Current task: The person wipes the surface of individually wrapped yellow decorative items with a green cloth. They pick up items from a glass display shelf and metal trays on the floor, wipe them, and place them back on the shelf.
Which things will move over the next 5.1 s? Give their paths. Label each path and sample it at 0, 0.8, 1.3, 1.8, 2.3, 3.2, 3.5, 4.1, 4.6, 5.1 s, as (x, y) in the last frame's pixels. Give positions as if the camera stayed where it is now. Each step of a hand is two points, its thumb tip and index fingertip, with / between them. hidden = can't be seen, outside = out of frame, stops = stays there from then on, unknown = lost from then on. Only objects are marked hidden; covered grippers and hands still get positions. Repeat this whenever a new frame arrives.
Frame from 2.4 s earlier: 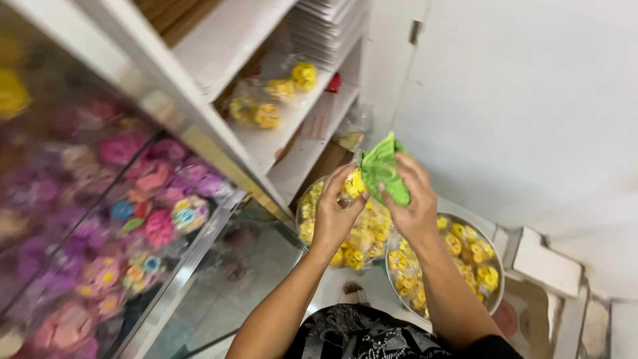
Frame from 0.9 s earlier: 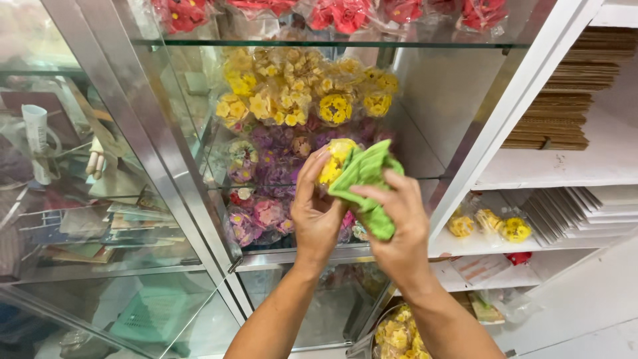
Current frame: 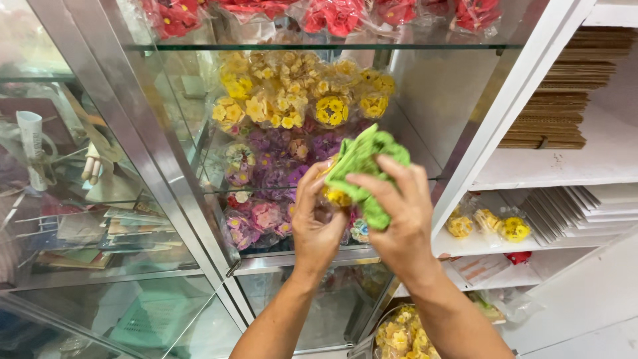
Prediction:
green cloth: (368, 172) (379, 168) (384, 178) (381, 185) (383, 172) (395, 168) (370, 202) (391, 177) (376, 197) (374, 197)
left hand: (349, 210)/(334, 176) (351, 212)/(338, 185) (342, 203)/(325, 170) (358, 219)/(336, 172) (343, 207)/(319, 175) (357, 222)/(328, 185) (355, 215)/(331, 182) (356, 223)/(331, 182) (345, 213)/(327, 183) (332, 207)/(320, 177)
right hand: (366, 199)/(356, 187) (370, 196)/(365, 179) (375, 198)/(378, 180) (368, 210)/(369, 194) (371, 198)/(372, 179) (382, 194)/(382, 177) (372, 232)/(357, 211) (382, 203)/(384, 184) (368, 224)/(363, 208) (365, 225)/(364, 206)

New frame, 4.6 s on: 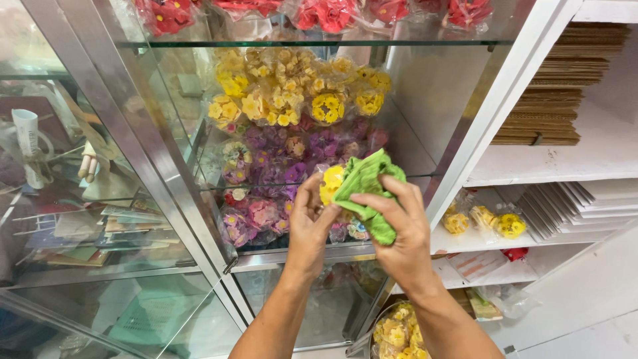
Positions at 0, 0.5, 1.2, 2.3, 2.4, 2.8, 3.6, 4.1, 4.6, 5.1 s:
green cloth: (370, 191) (367, 191) (395, 166) (369, 203) (363, 210) (384, 181) (381, 186) (371, 219) (374, 206) (372, 209)
plastic-wrapped yellow flower ball: (335, 186) (329, 179) (344, 199) (330, 187) (331, 188) (341, 202) (340, 210) (332, 202) (333, 213) (329, 209)
left hand: (340, 208)/(322, 179) (326, 202)/(315, 173) (343, 223)/(328, 186) (328, 210)/(314, 180) (327, 209)/(317, 182) (332, 219)/(327, 190) (335, 222)/(332, 196) (326, 219)/(326, 193) (324, 221)/(314, 194) (321, 218)/(320, 197)
right hand: (362, 218)/(356, 203) (359, 220)/(357, 201) (382, 192)/(387, 174) (356, 231)/(359, 210) (358, 235)/(352, 217) (372, 208)/(376, 189) (368, 211)/(371, 193) (364, 245)/(355, 229) (367, 226)/(369, 208) (362, 236)/(361, 217)

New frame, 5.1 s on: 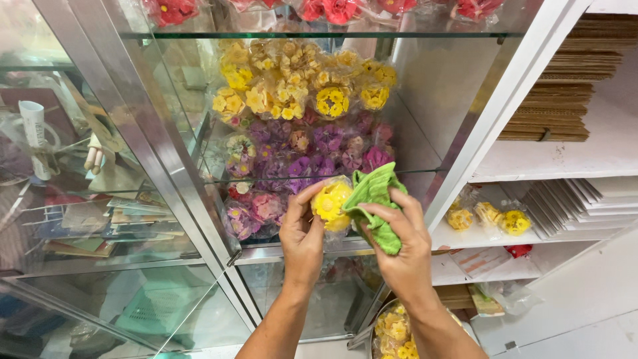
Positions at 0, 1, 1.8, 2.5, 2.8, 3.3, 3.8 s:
green cloth: (376, 203) (384, 206) (384, 206) (378, 205) (374, 211) (379, 199) (359, 223)
plastic-wrapped yellow flower ball: (333, 203) (338, 215) (338, 216) (339, 194) (330, 199) (332, 206) (321, 193)
left hand: (325, 212)/(324, 191) (335, 220)/(339, 200) (340, 226)/(344, 205) (349, 224)/(324, 184) (346, 221)/(322, 186) (345, 228)/(317, 187) (322, 216)/(298, 183)
right hand: (366, 231)/(365, 212) (373, 232)/(378, 213) (373, 232)/(377, 212) (366, 229)/(375, 208) (363, 236)/(364, 216) (369, 222)/(397, 182) (358, 249)/(356, 220)

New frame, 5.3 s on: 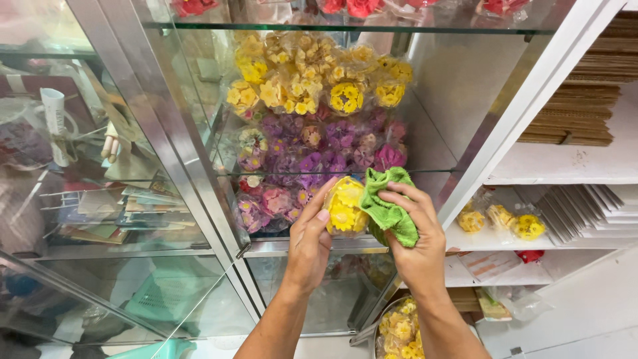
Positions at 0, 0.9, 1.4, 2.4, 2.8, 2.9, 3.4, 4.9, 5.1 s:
green cloth: (388, 204) (378, 215) (386, 213) (383, 207) (384, 208) (379, 212) (393, 200) (394, 206) (381, 214)
plastic-wrapped yellow flower ball: (346, 206) (336, 198) (352, 207) (341, 202) (337, 197) (336, 190) (350, 207) (351, 200) (347, 192)
left hand: (327, 214)/(334, 184) (330, 221)/(315, 183) (350, 233)/(344, 196) (355, 229)/(349, 210) (342, 225)/(310, 189) (333, 217)/(308, 185) (331, 220)/(331, 185) (348, 222)/(339, 190) (341, 215)/(331, 188)
right hand: (381, 227)/(383, 197) (374, 242)/(371, 211) (386, 237)/(380, 211) (385, 227)/(374, 205) (372, 226)/(376, 199) (372, 238)/(371, 209) (384, 221)/(387, 192) (384, 225)/(388, 200) (379, 239)/(376, 210)

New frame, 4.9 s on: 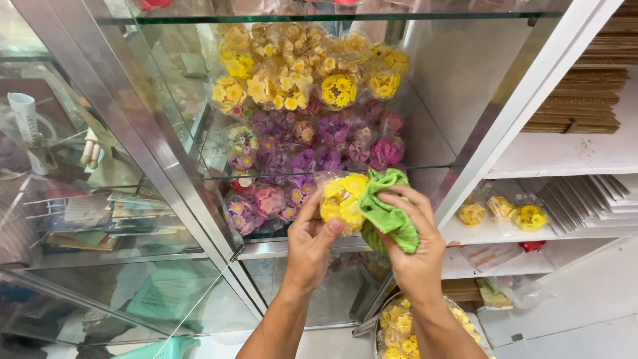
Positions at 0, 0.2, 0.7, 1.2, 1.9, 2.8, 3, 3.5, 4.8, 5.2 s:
green cloth: (388, 208) (375, 216) (393, 203) (373, 217) (388, 202) (387, 200) (386, 201) (360, 227) (374, 215) (391, 196)
plastic-wrapped yellow flower ball: (344, 201) (339, 192) (349, 206) (339, 188) (346, 200) (344, 202) (345, 201) (336, 188) (338, 200) (345, 208)
left hand: (340, 225)/(331, 190) (333, 218)/(323, 188) (343, 225)/(341, 199) (327, 211)/(320, 181) (331, 217)/(329, 186) (326, 222)/(329, 192) (329, 222)/(328, 190) (314, 217)/(317, 183) (315, 205)/(325, 183) (325, 213)/(339, 192)
right hand: (378, 228)/(382, 202) (373, 242)/(369, 214) (396, 234)/(387, 199) (378, 246)/(365, 215) (381, 222)/(383, 193) (388, 235)/(383, 197) (375, 219)/(382, 194) (353, 246)/(355, 223) (364, 238)/(369, 212) (381, 215)/(384, 188)

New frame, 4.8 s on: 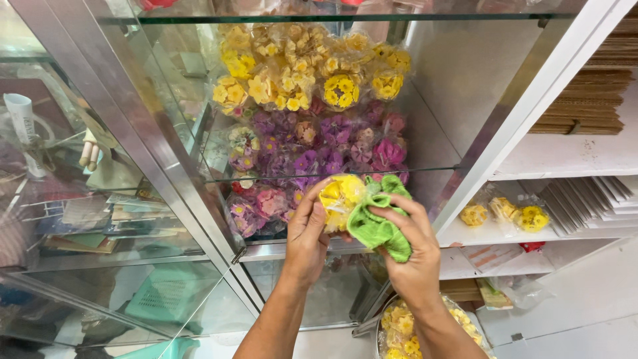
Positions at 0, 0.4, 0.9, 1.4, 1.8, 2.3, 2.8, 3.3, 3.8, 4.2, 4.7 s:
green cloth: (380, 217) (397, 198) (360, 230) (384, 203) (364, 216) (384, 197) (378, 208) (397, 196) (433, 203) (464, 230) (528, 332)
plastic-wrapped yellow flower ball: (342, 201) (349, 209) (328, 194) (341, 212) (326, 195) (338, 209) (335, 192) (364, 145) (379, 138) (394, 137) hidden
left hand: (318, 207)/(328, 185) (329, 215)/(343, 193) (331, 216)/(313, 181) (340, 230)/(335, 192) (318, 214)/(319, 186) (327, 223)/(336, 204) (326, 209)/(331, 186) (362, 167)/(355, 134) (373, 163)/(377, 130) (396, 166)/(387, 131) (507, 309)/(532, 299)
right hand: (369, 240)/(375, 214) (387, 217)/(390, 190) (355, 252)/(352, 228) (385, 233)/(380, 199) (359, 241)/(360, 211) (375, 219)/(380, 190) (368, 214)/(377, 190) (394, 199)/(403, 176) (425, 205)/(437, 184) (456, 229)/(473, 212) (513, 325)/(537, 316)

